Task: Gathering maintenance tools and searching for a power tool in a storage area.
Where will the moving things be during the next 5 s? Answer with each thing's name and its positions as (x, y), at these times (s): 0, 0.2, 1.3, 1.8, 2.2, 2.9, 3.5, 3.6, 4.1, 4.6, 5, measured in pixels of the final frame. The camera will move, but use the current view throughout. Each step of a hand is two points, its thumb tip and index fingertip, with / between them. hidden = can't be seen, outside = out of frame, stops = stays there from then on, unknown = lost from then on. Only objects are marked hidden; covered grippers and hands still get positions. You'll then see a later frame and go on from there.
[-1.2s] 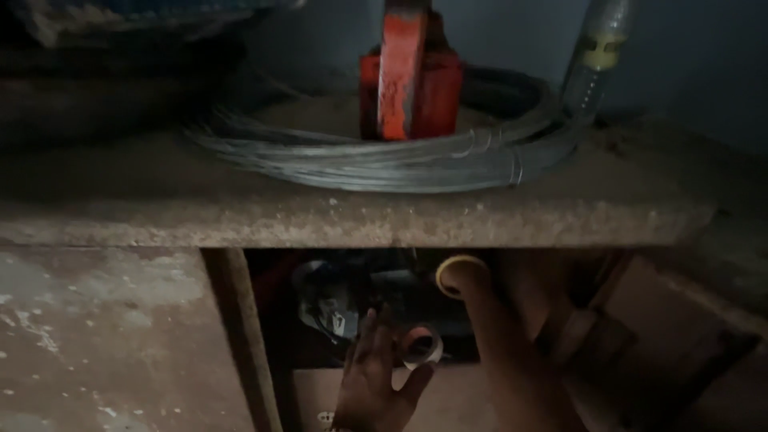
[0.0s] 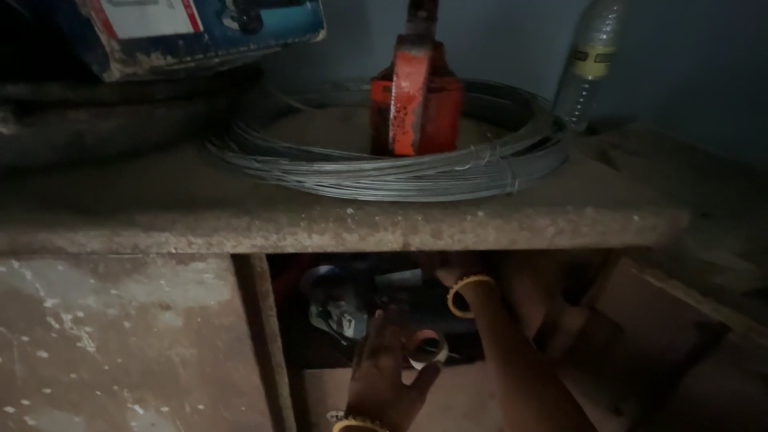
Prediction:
small white round cap with reddish inside: (427, 349) (430, 350) (429, 352) (429, 356) (430, 352) (390, 376) (384, 425) outside outside outside outside
small white round cap: hidden hidden (442, 264) (445, 264) (476, 260) (452, 364) outside outside outside outside outside
left hand: (436, 367)/(402, 315) (438, 368)/(404, 313) (439, 372)/(411, 330) (440, 375)/(402, 312) (439, 366)/(399, 304) (402, 397)/(374, 371) outside/(398, 426) outside/(384, 414) outside/(369, 418) outside outside
right hand: (436, 254)/(441, 244) (440, 264)/(444, 257) (436, 278)/(443, 273) (444, 283)/(451, 266) (465, 258)/(469, 253) (448, 377)/(456, 359) outside/(414, 431) outside outside outside outside/(482, 425)

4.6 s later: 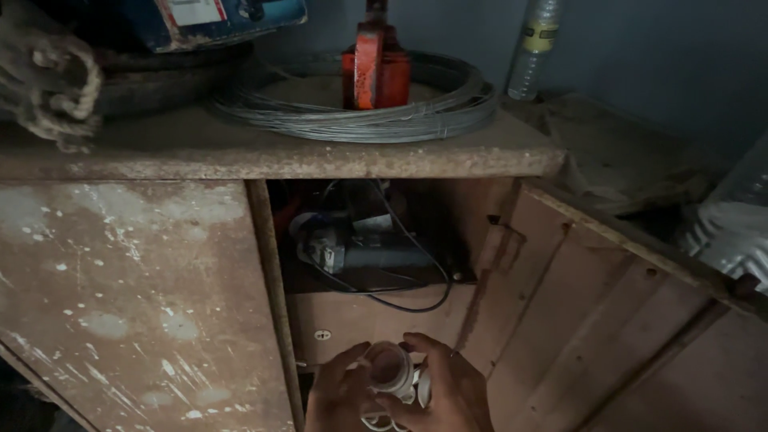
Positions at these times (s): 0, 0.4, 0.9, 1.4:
small white round cap with reddish inside: (382, 371) (379, 400) (382, 406) (369, 395)
small white round cap: (389, 366) (378, 386) (376, 392) (378, 379)
small white round cap: (424, 386) (440, 384) (417, 382) (392, 401)
left hand: (360, 371)/(362, 348) (398, 413)/(379, 360) (396, 416)/(386, 389) (363, 373)/(377, 365)
right hand: (384, 399)/(409, 332) (439, 332)/(431, 329) (423, 368)/(408, 355) (384, 421)/(389, 370)

